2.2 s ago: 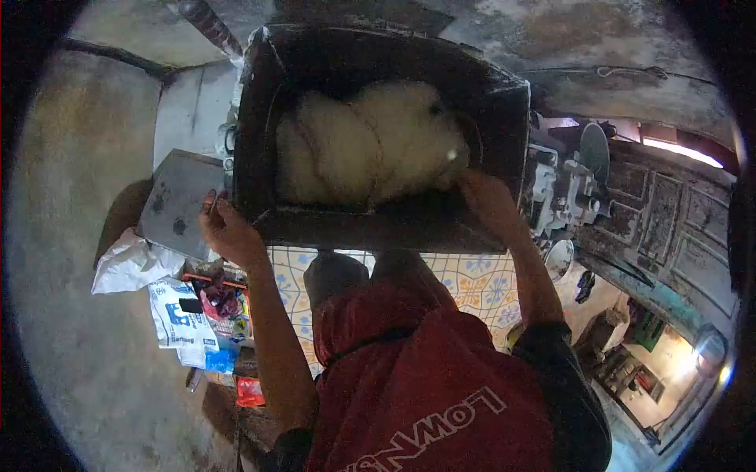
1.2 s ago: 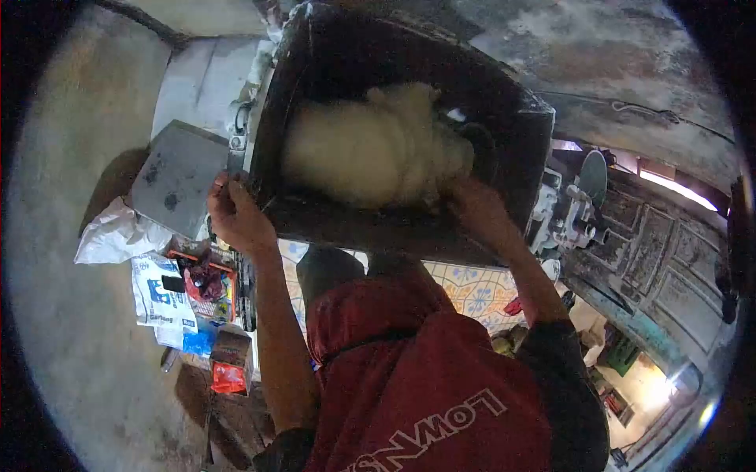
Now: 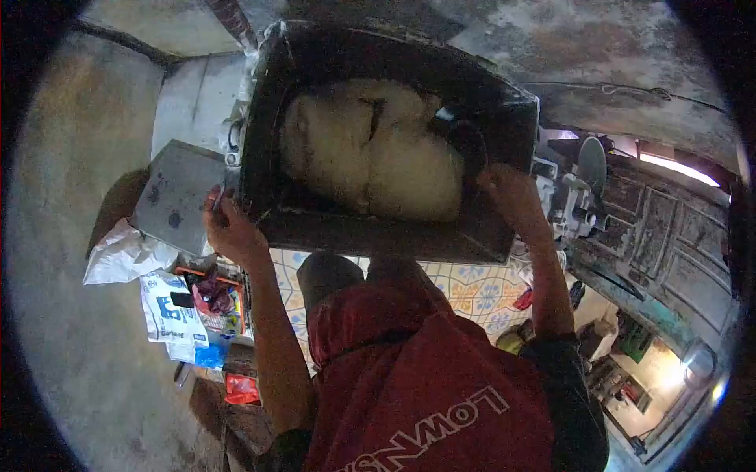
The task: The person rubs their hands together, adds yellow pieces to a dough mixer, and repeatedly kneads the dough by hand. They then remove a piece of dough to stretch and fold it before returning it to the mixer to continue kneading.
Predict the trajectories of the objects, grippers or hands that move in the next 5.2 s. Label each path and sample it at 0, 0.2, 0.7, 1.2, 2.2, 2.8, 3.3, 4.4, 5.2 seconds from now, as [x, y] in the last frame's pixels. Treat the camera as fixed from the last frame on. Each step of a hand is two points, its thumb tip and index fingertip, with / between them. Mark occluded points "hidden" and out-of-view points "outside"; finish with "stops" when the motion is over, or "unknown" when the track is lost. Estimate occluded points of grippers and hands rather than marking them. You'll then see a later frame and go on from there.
right hand: [485, 184]/[486, 176] [470, 195]/[469, 187] [459, 203]/[462, 196] [457, 208]/[461, 200] [445, 202]/[435, 183] [414, 172]/[399, 155] [536, 190]/[547, 163] [461, 189]/[464, 181] [392, 205]/[375, 198]

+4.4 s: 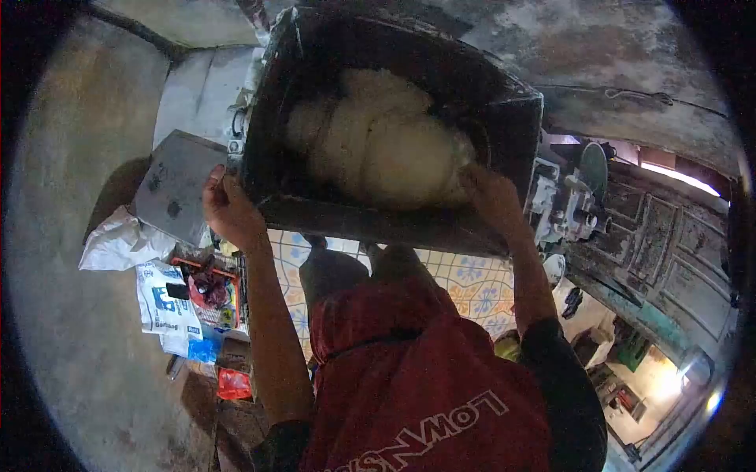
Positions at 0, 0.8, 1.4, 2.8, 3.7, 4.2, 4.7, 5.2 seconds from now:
large dough mass: [380, 142] [367, 132] [370, 146] [380, 145] [372, 138] [362, 129] [365, 141] [379, 139]
right hand: [465, 180]/[468, 172] [394, 196]/[378, 188] [454, 171]/[451, 147] [459, 180]/[458, 168] [459, 163]/[461, 152] [403, 199]/[381, 190] [430, 137]/[418, 127] [469, 188]/[475, 183]

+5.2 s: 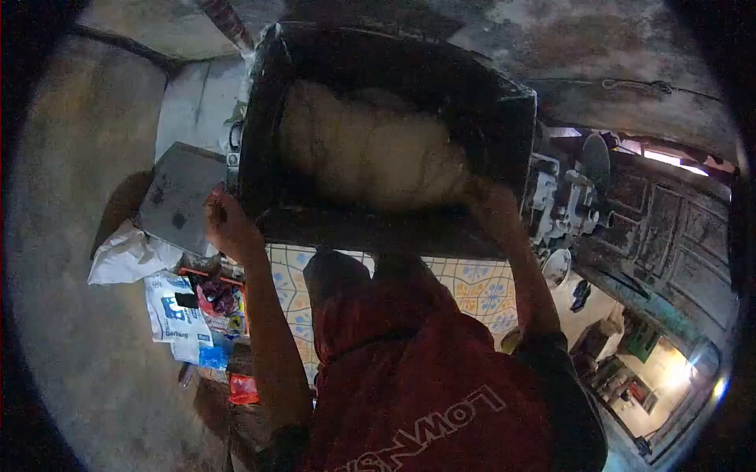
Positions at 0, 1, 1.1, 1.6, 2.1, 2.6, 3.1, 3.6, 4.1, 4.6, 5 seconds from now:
large dough mass: [371, 149] [371, 149] [371, 149] [371, 149] [371, 149] [353, 147] [352, 143] [357, 157] [365, 148] [365, 148] [359, 140]
right hand: [463, 193]/[470, 186] [457, 197]/[460, 188] [457, 197]/[462, 191] [450, 196]/[455, 188] [444, 191]/[443, 178] [441, 173]/[444, 162] [423, 196]/[410, 184] [385, 166]/[370, 151] [486, 182]/[487, 176] [443, 183]/[445, 174] [389, 204]/[376, 197]

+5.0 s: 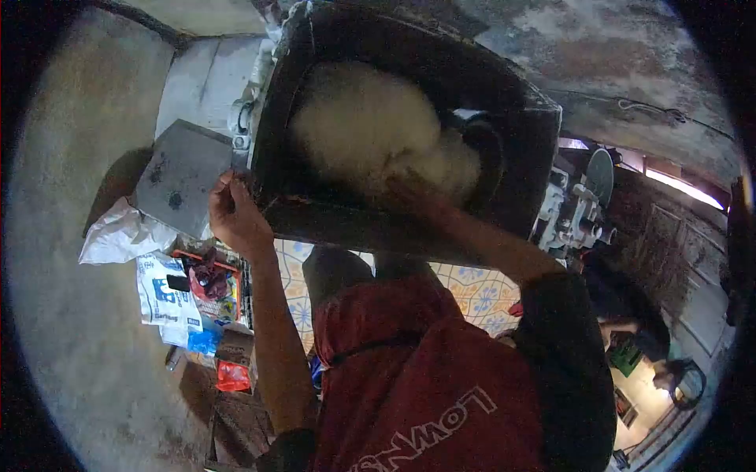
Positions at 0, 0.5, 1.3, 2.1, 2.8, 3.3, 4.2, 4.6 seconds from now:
large dough mass: [380, 135] [369, 152] [397, 170] stops
small dough piece: hidden hidden [531, 298] [285, 393] [286, 460] [298, 460] stops
left hand: [234, 182]/[231, 173] [233, 184]/[231, 174] [260, 220]/[230, 210] [277, 407]/[239, 383] [290, 446]/[262, 444] [305, 465]/[290, 450] [299, 461]/[297, 456] [293, 470]/[287, 450]
right hand: [402, 204]/[390, 195] [440, 159]/[425, 140] [539, 346]/[553, 228] [357, 384]/[323, 356] [293, 458]/[281, 462] [301, 464]/[282, 460] outside/[265, 462] outside

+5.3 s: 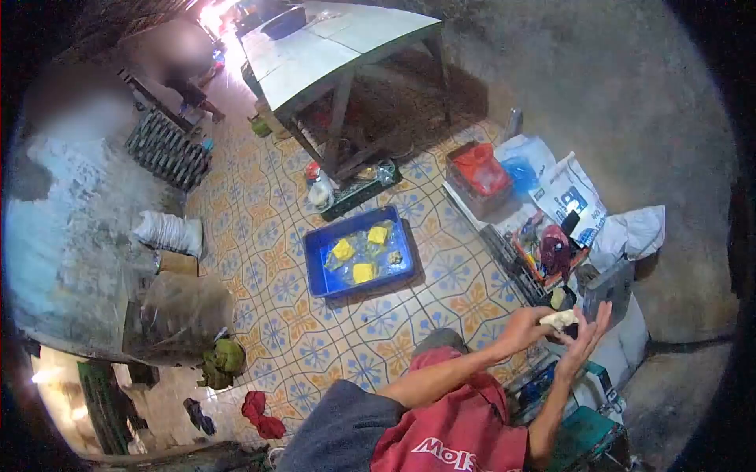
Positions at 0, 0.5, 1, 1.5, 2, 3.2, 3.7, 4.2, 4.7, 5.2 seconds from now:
small dough piece: [560, 320] [552, 323] [563, 327] [557, 332] [568, 336] [563, 356] [559, 353] [573, 353] [557, 366] [566, 350]
left hand: [551, 327]/[551, 310] [547, 339]/[551, 324] [559, 317]/[560, 317] [567, 305]/[562, 306] [565, 340]/[562, 337] [574, 351]/[565, 353] [569, 320]/[566, 323] [552, 325]/[556, 325] [566, 354]/[562, 354] [574, 326]/[568, 330]
right hand: [598, 324]/[607, 304] [558, 323]/[560, 309] [571, 336]/[572, 324] [565, 345]/[565, 331] [575, 330]/[581, 319] [588, 345]/[578, 344] [570, 357]/[566, 347] [620, 354]/[590, 344] [561, 373]/[566, 357] [578, 359]/[574, 353]

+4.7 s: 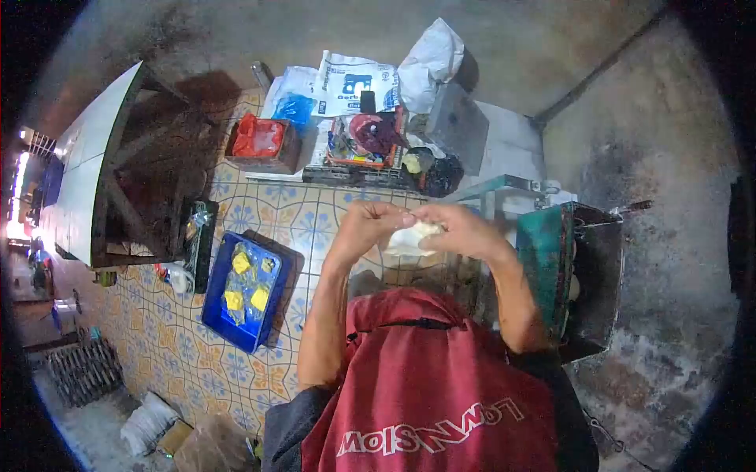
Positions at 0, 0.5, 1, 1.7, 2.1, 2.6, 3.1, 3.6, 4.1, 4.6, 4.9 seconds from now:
small dough piece: [412, 237] [406, 216] [449, 217] [502, 209] [526, 228] [618, 261] hidden hidden hidden hidden hidden
left hand: [408, 220]/[407, 222] [387, 192]/[389, 198] [445, 212]/[444, 205] [490, 197]/[485, 192] [516, 195]/[514, 208] [594, 231]/[590, 209] [355, 285]/[352, 299] [319, 376]/[326, 380] [330, 378]/[336, 378] [344, 317]/[353, 316] [341, 315]/[350, 314]
right hand: [423, 239]/[412, 222] [429, 211]/[423, 208] [438, 189]/[434, 175] [512, 188]/[507, 185] [544, 219]/[540, 217] [636, 262]/[636, 254] [565, 245]/[565, 246] [309, 266]/[312, 261] [254, 270]/[255, 266] [244, 271]/[246, 260] [249, 264]/[249, 259]

